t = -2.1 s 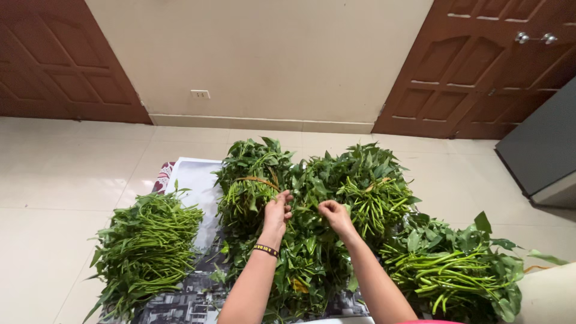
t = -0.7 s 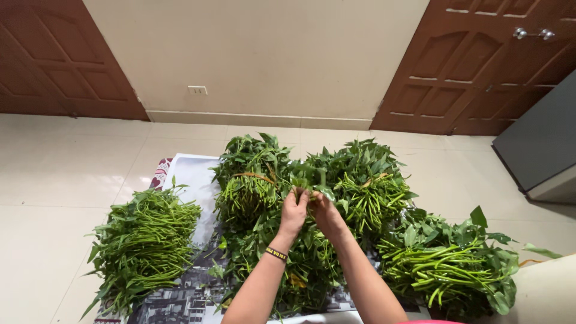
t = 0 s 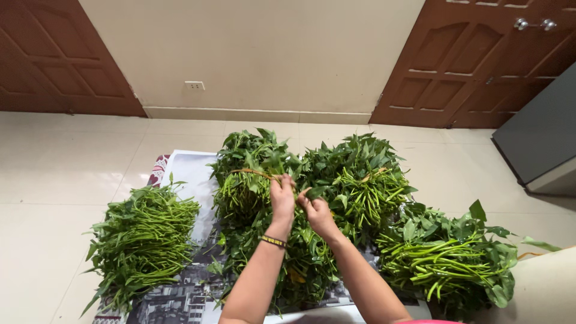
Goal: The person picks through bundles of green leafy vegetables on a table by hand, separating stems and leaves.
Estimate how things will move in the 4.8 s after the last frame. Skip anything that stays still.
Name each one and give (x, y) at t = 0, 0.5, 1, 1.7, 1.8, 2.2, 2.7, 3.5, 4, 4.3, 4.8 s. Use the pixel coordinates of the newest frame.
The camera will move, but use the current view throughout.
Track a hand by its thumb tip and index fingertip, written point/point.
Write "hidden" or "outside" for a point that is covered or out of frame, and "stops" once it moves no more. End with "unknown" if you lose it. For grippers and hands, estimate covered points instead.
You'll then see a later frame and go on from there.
small bunch of leafy green stems: (280, 169) (255, 164) (254, 163) (266, 163) (267, 163) (267, 166) (280, 172) (291, 167) (264, 157) (268, 162) (248, 159)
left hand: (285, 175)/(289, 180) (263, 168)/(268, 167) (260, 173)/(265, 174) (270, 174)/(274, 173) (271, 174)/(275, 173) (278, 175)/(280, 177) (289, 183)/(296, 184) (296, 181)/(301, 179) (273, 168)/(279, 168) (278, 169)/(287, 174) (256, 170)/(263, 172)
right hand: (302, 198)/(300, 200) (305, 194)/(306, 192) (276, 205)/(295, 188) (331, 192)/(331, 179) (333, 195)/(339, 183) (339, 188)/(346, 188) (319, 187)/(318, 189) (310, 180)/(305, 178) (316, 205)/(313, 204) (298, 208)/(297, 210) (320, 194)/(325, 190)

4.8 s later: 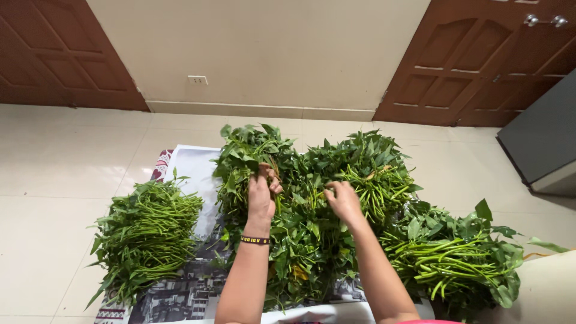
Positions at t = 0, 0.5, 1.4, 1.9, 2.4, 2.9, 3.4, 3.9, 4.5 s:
small bunch of leafy green stems: (252, 155) (264, 169) (267, 164) (265, 165) (274, 172) (273, 171) (291, 173) (293, 173) (257, 168)
left hand: (260, 166)/(267, 168) (282, 179)/(288, 181) (283, 173)/(288, 172) (279, 176)/(282, 176) (295, 179)/(302, 183) (295, 179)/(301, 182) (312, 186)/(311, 188) (308, 187)/(312, 190) (273, 178)/(280, 179)
right hand: (324, 191)/(329, 187) (316, 195)/(317, 197) (321, 195)/(318, 196) (314, 198)/(320, 198) (325, 187)/(325, 187) (320, 187)/(323, 182) (314, 201)/(316, 189) (325, 183)/(336, 169) (363, 182)/(362, 175)

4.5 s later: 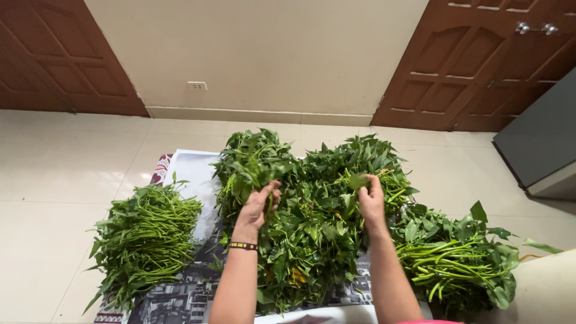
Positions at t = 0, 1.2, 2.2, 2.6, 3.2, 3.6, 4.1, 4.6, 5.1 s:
small bunch of leafy green stems: (256, 174) (297, 173) (297, 173) (285, 171) (292, 174) (254, 159) (262, 167) (308, 177) (285, 174)
left hand: (272, 184)/(279, 185) (313, 183)/(317, 181) (311, 188)/(314, 189) (300, 184)/(304, 184) (308, 185)/(303, 186) (268, 169)/(276, 171) (278, 175)/(279, 181) (320, 189)/(320, 195) (307, 184)/(311, 188)
right hand: (361, 187)/(360, 180) (325, 209)/(327, 210) (315, 201)/(318, 200) (321, 198)/(320, 199) (316, 189)/(319, 187) (320, 240)/(319, 233) (305, 197)/(310, 199) (330, 202)/(335, 197) (344, 195)/(347, 194)

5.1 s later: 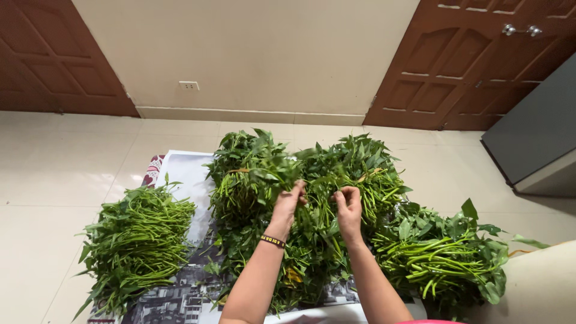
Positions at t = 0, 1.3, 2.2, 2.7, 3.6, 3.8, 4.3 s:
small bunch of leafy green stems: (279, 174) (270, 165) (263, 160) (263, 160) (295, 172) (281, 167) (268, 162)
left hand: (301, 183)/(305, 187) (292, 176)/(296, 177) (284, 171)/(287, 169) (282, 169)/(288, 171) (308, 187)/(309, 194) (301, 182)/(304, 188) (287, 174)/(292, 175)
right hand: (339, 194)/(341, 193) (318, 206)/(312, 202) (321, 213)/(329, 213) (284, 247)/(277, 230) (306, 199)/(311, 194) (309, 196)/(311, 192) (310, 209)/(305, 198)

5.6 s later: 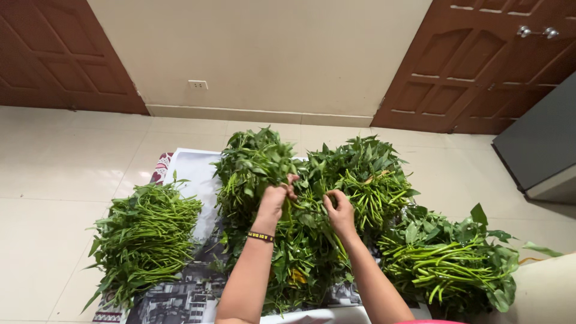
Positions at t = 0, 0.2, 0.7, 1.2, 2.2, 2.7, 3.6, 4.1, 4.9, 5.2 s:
small bunch of leafy green stems: (268, 166) (293, 170) (284, 165) (297, 168) (294, 168) (294, 168) (268, 168) (292, 166) (262, 168) (268, 168)
left hand: (291, 178)/(297, 180) (309, 184)/(312, 188) (298, 180)/(304, 181) (297, 180)/(307, 181) (308, 187)/(314, 186) (305, 178)/(309, 179) (289, 178)/(295, 178) (308, 181)/(311, 180) (280, 178)/(282, 173) (288, 176)/(290, 176)
right hand: (324, 198)/(327, 196) (323, 197)/(327, 193) (330, 198)/(327, 204) (313, 190)/(310, 182) (322, 184)/(323, 177) (316, 188)/(313, 185) (326, 189)/(326, 192) (308, 197)/(316, 199) (305, 202)/(310, 204) (325, 200)/(328, 201)

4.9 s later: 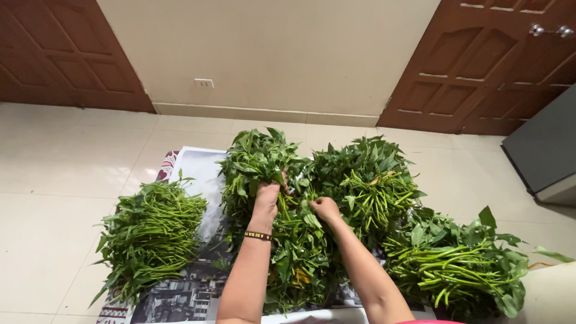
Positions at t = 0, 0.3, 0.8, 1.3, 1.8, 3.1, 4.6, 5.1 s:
small bunch of leafy green stems: (265, 167) (271, 167) (292, 171) (286, 167) (269, 164) (287, 164) (327, 173) (506, 202)
left hand: (284, 177)/(285, 172) (291, 175)/(293, 175) (312, 182)/(316, 182) (304, 180)/(307, 180) (286, 172)/(290, 173) (308, 180)/(309, 180) (344, 186)/(347, 182) (483, 241)/(489, 236)
right hand: (308, 201)/(314, 203) (328, 199)/(331, 201) (332, 200)/(334, 194) (324, 190)/(323, 189) (325, 194)/(328, 197) (323, 201)/(332, 202) (367, 193)/(357, 189) (487, 218)/(486, 213)

